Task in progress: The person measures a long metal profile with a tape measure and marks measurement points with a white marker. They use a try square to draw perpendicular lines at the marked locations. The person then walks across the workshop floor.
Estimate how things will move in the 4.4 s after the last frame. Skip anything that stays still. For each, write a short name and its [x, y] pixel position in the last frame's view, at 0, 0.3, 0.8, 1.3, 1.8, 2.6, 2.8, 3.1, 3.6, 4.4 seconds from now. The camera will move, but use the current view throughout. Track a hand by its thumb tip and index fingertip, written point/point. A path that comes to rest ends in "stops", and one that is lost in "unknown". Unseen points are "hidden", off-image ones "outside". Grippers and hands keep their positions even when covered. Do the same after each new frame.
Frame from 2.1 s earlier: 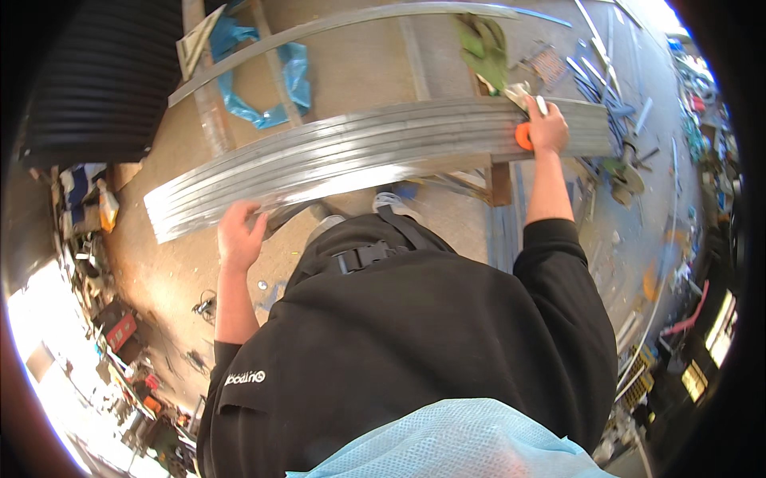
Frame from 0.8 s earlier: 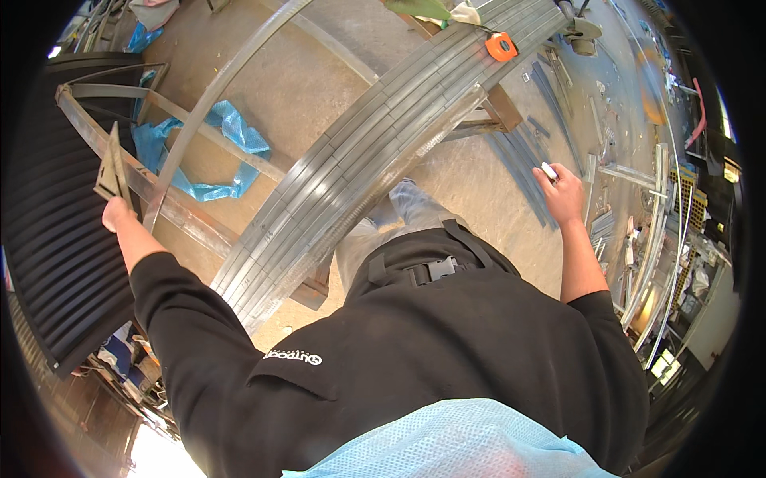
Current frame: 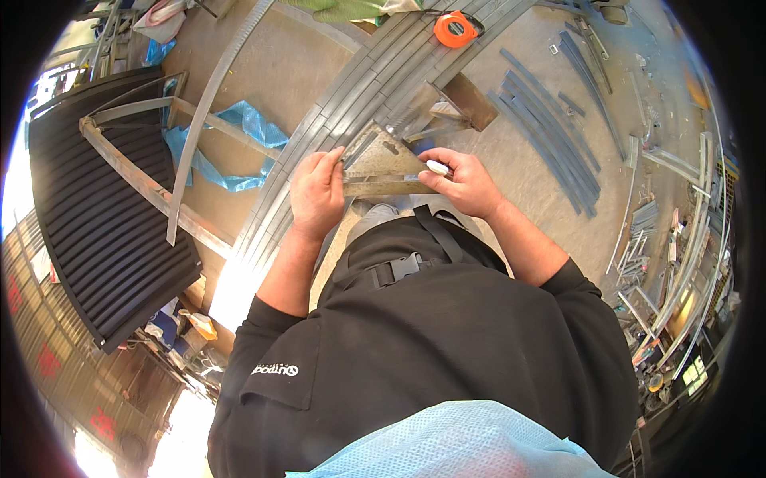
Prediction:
metal triangle square: [379, 165] [389, 158] [392, 159] stops
white marker: [438, 168] [434, 168] [439, 162] [444, 163] [445, 167] [469, 127] [457, 123] [450, 121] [446, 126] [429, 131]
white marker cap: hidden hidden hidden hidden hidden [497, 105] [491, 114] [485, 115] [477, 122] [454, 139]
left hand: [338, 165]/[340, 152] [346, 163]/[347, 153] [353, 160]/[352, 151] [365, 169]/[355, 148] [353, 192]/[364, 155] stops
right hand: [421, 176]/[422, 160] [423, 176]/[425, 174] [427, 172]/[430, 172] [429, 175]/[433, 174] [431, 179]/[429, 172] [468, 104]/[454, 119] [453, 113]/[444, 117] [444, 117]/[439, 115] [438, 124]/[433, 123] [425, 135]/[418, 121]

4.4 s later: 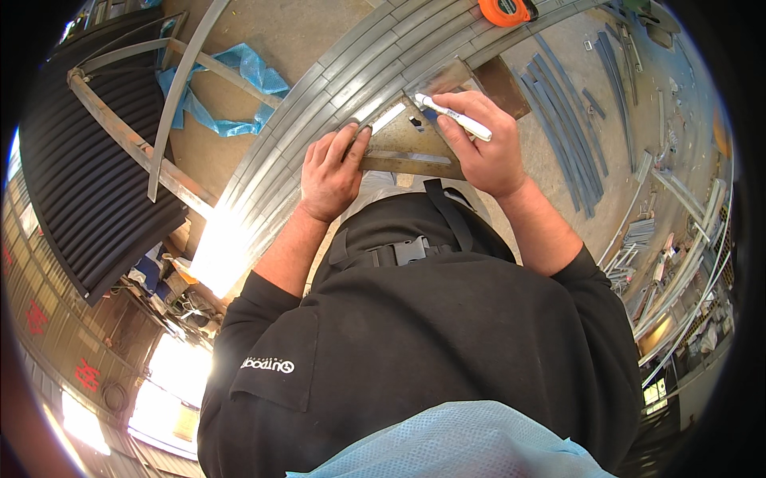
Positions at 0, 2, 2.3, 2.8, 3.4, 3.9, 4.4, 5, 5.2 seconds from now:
metal triangle square: [406, 141] [408, 139] [408, 137] [409, 139] [378, 159] [359, 175] stops
white marker: [450, 115] [439, 119] [443, 121] [459, 144] [425, 165] [402, 183] [406, 179] [403, 184] [402, 187]
white marker cap: [478, 130] [459, 134] [461, 132] hidden hidden hidden hidden hidden hidden
left hand: [353, 163]/[369, 130] [354, 161]/[370, 127] [353, 162]/[369, 127] [353, 161]/[369, 127] [331, 187]/[340, 154] [314, 201]/[322, 171] [316, 198]/[324, 167] [316, 199]/[322, 170] [315, 200]/[321, 173]
right hand: [444, 118]/[439, 101] [431, 120]/[426, 106] [435, 120]/[435, 114] [456, 149]/[453, 141] [421, 173]/[427, 168] [400, 190]/[410, 184] [403, 188]/[411, 181] [401, 193]/[411, 184] [400, 193]/[410, 188]

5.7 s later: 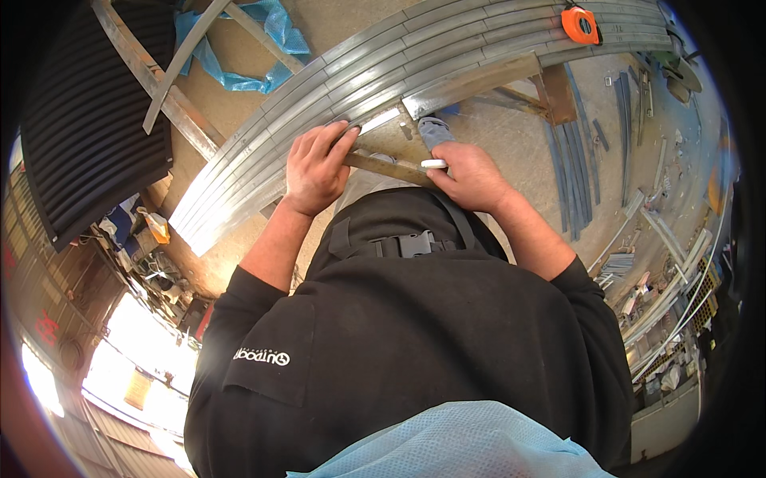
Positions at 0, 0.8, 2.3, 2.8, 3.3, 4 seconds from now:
white marker: [433, 164] [443, 157] [429, 134] [433, 133] [436, 130] [470, 135]
white marker cap: hidden hidden [443, 154] [449, 149] [453, 150] [483, 139]
right hand: [429, 171]/[441, 168] [437, 164]/[442, 157] [422, 135]/[418, 119] [423, 135]/[421, 121] [429, 132]/[424, 115] [458, 136]/[461, 129]

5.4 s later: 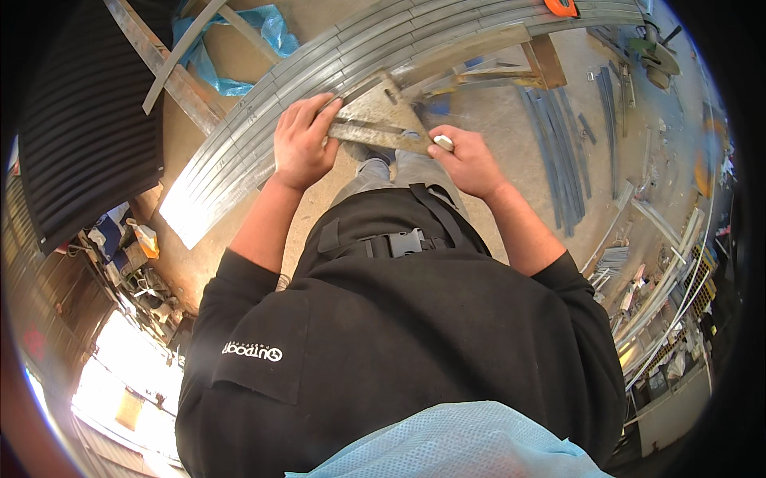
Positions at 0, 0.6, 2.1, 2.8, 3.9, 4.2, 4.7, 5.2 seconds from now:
metal triangle square: [378, 118] [350, 139] [327, 113] [314, 108] stops
white marker: [443, 142] [417, 169] [428, 126] [362, 172] [258, 225] [283, 202] [281, 204] [256, 227]
white marker cap: hidden hidden hidden [431, 166] [300, 198] [309, 190] [310, 195] [294, 233]
left hand: [327, 134]/[340, 103] [300, 159]/[306, 129] [299, 149]/[286, 104] [309, 220]/[300, 186] [230, 247]/[222, 247] [232, 243]/[221, 240] [223, 235]/[221, 231] [227, 232]/[224, 228]
right hand: [432, 149]/[431, 139] [407, 171]/[407, 164] [411, 121]/[405, 118] [402, 128]/[358, 163] [278, 168]/[267, 205] [287, 159]/[274, 198] [284, 170]/[274, 200] [262, 224]/[254, 212]

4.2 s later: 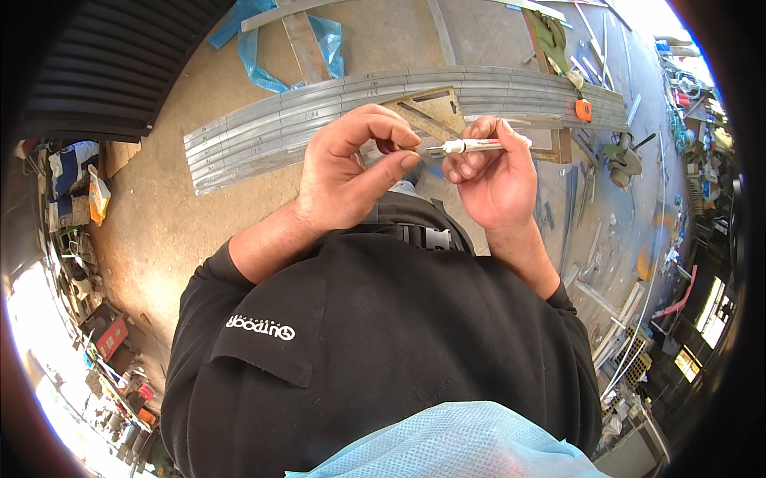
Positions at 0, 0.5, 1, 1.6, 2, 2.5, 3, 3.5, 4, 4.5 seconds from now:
white marker: [479, 146] [479, 146] [456, 152] [428, 146] [389, 143] [334, 114] [376, 132] [372, 141] [388, 153] [399, 157]
white marker cap: [523, 142] [527, 145] [519, 159] [490, 154] [435, 158] [442, 146] hidden hidden hidden hidden
left hand: [413, 157]/[407, 148] [399, 147]/[396, 143] [390, 151]/[385, 146] [361, 146]/[358, 126] [393, 153]/[405, 132] [317, 107]/[345, 107] [357, 135]/[375, 124] [343, 131]/[354, 130] [378, 153]/[371, 148] [390, 174]/[392, 141]
right hand: [505, 120]/[484, 138] [506, 125]/[480, 140] [482, 147]/[460, 140] [484, 151]/[470, 138] [432, 158]/[426, 147] [448, 148]/[440, 136] [409, 147]/[400, 170] [404, 159]/[406, 187] [413, 155]/[406, 190] [430, 150]/[419, 183]

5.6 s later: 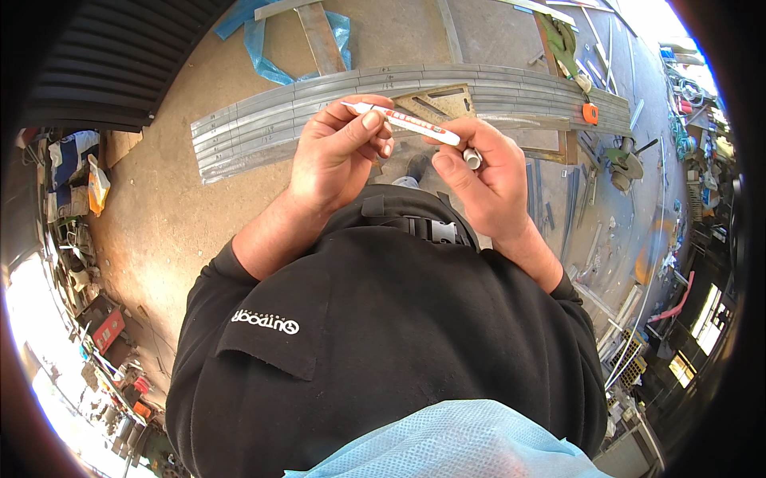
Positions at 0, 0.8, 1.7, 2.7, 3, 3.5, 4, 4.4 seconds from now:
white marker: [405, 121] [396, 141] [404, 148] [401, 150] [401, 152] [446, 149] [529, 238] [612, 210]
white marker cap: [473, 158] [477, 187] [477, 177] hidden hidden hidden hidden hidden
left hand: [366, 113]/[383, 100] [361, 143]/[366, 118] [385, 160]/[389, 135] [400, 158]/[378, 150] [399, 157]/[377, 151] [400, 173]/[401, 144] [371, 183]/[369, 164] [382, 171]/[379, 152]
right hand: [434, 154]/[435, 141] [433, 165]/[447, 151] [450, 163]/[454, 157] [432, 172]/[422, 176] [429, 177]/[416, 177] [459, 168]/[450, 179] [537, 240]/[548, 247] [622, 226]/[614, 236]

